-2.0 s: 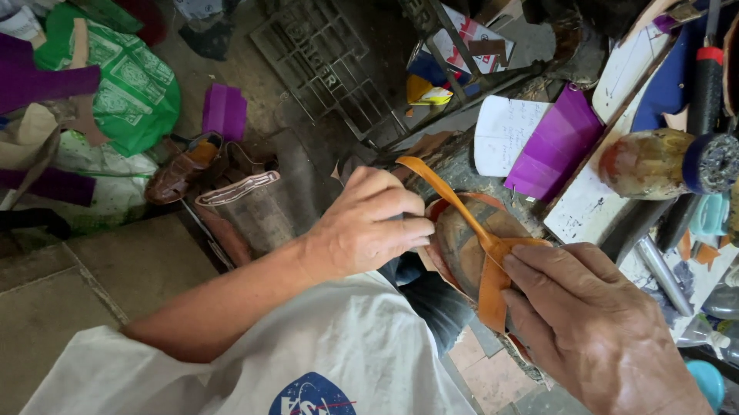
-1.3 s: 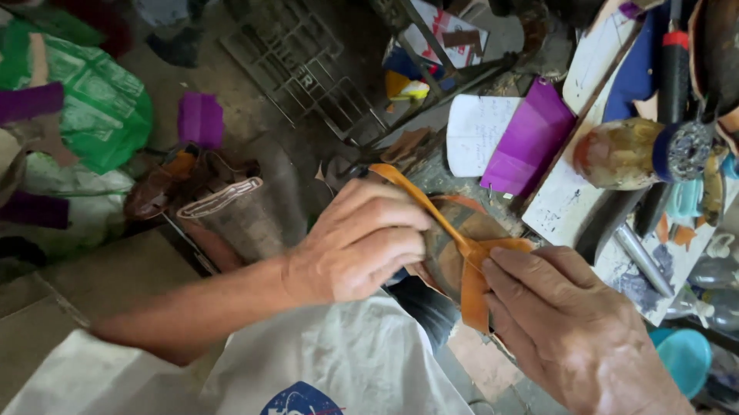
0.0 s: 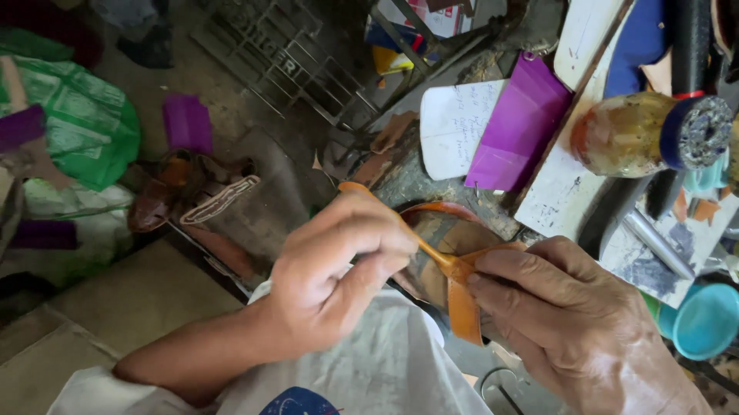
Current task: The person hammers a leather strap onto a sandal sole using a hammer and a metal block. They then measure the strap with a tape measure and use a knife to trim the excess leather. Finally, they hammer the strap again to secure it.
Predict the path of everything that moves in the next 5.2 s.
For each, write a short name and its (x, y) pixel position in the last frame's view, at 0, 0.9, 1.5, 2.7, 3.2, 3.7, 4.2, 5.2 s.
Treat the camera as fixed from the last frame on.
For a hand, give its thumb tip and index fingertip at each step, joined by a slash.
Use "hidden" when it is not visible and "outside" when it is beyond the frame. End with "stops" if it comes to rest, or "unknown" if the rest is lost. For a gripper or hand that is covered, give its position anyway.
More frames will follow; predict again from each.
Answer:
sandal with orange leather straps on a shoe last: (464, 274) (473, 290) (481, 292) (506, 293) (513, 302) (506, 305) (502, 318) (499, 316)
cobbler's hammer with metal handle: (641, 228) (641, 228) (641, 228) (641, 228) (641, 228) (648, 226) (619, 314) (553, 327)
left hand: (395, 257)/(412, 242) (458, 280)/(454, 270) (462, 270)/(459, 266) (457, 264)/(454, 270) (458, 267)/(457, 267) (453, 270)/(451, 264) stops
right hand: (487, 312)/(466, 284) (484, 312)/(469, 286) (485, 307)/(476, 290) (600, 321)/(582, 289) (715, 190)/(706, 200) (644, 247)/(667, 233) (630, 346)/(635, 304) (567, 360)/(575, 331)

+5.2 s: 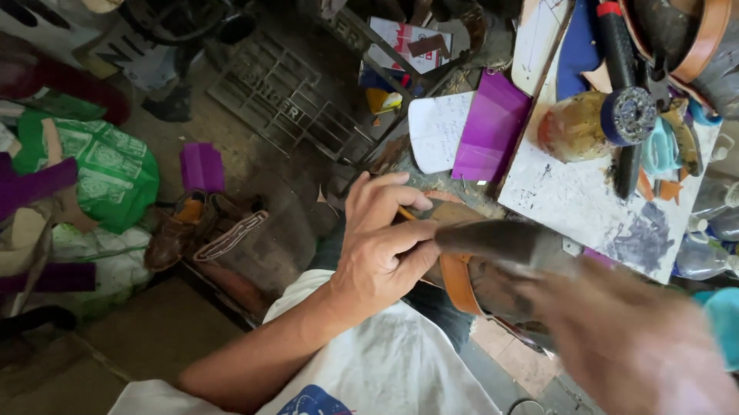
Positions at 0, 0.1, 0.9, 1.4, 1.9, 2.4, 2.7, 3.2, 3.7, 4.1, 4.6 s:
sandal with orange leather straps on a shoe last: (487, 277) (486, 282) (493, 267) (487, 270) (477, 275) (476, 277) (473, 274) (467, 272) (474, 269) (477, 276) (483, 267)
cobbler's hammer with metal handle: (525, 265) (530, 267) (586, 262) (552, 256) (456, 233) (524, 290) (487, 226) (455, 194) (446, 198) (521, 307) (578, 310)
left hand: (445, 238)/(442, 235) (445, 239)/(442, 238) (439, 259)/(460, 233) (431, 253)/(454, 241) (435, 249)/(450, 245) (433, 248)/(450, 240) stops
right hand: (548, 305)/(551, 280) (548, 300)/(549, 262) (549, 304)/(581, 268) (553, 304)/(577, 265) (518, 296)/(519, 266) (545, 311)/(583, 315) (473, 261)/(532, 273) (446, 240)/(493, 207) (489, 246)/(521, 240) (554, 317)/(570, 300) (601, 323)/(631, 288)

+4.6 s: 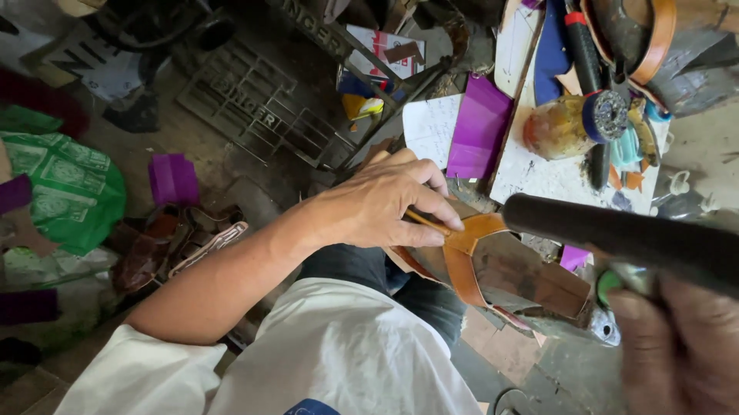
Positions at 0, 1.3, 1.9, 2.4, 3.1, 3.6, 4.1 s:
sandal with orange leather straps on a shoe last: (491, 256) (487, 260) (479, 264) (475, 272) (496, 260) (507, 266) (492, 266)
cobbler's hammer with metal handle: (635, 271) (567, 266) (511, 253) (507, 262) (698, 300) (627, 191) (635, 224)
left hand: (439, 241)/(457, 231) (438, 240)/(453, 231) (435, 240)/(456, 231) (433, 242)/(458, 229) (436, 242)/(455, 228) (458, 238)/(470, 224) (417, 290)/(490, 209)
right hand: (608, 297)/(633, 263) (566, 292)/(567, 262) (525, 291)/(533, 248) (527, 289)/(530, 238) (638, 308)/(651, 310) (610, 198)/(629, 188) (627, 254)/(647, 234)

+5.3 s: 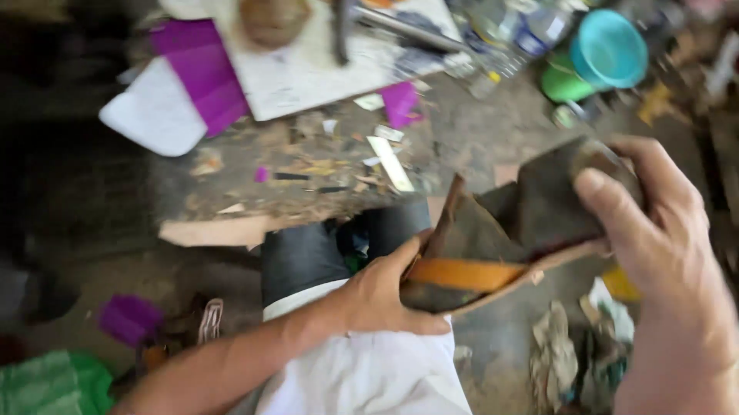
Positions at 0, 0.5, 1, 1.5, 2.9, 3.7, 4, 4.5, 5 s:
sandal with orange leather straps on a shoe last: (514, 236) (468, 256) (377, 263) (383, 269) (383, 251) (392, 238) (385, 231) stops
left hand: (445, 323)/(443, 237) (410, 225)/(426, 253) (353, 254)/(356, 232) (385, 257)/(411, 236) (385, 258)/(399, 222) (397, 244)/(409, 212) (389, 268)/(383, 231) (388, 247)/(383, 227) (394, 250)/(389, 235)
right hand: (584, 184)/(592, 161) (534, 217)/(531, 215) (429, 227)/(434, 224) (395, 260)/(402, 264) (400, 264)/(400, 253) (420, 233)/(417, 229) (413, 206)/(426, 215) (417, 208)/(425, 194) (403, 223)/(424, 226)

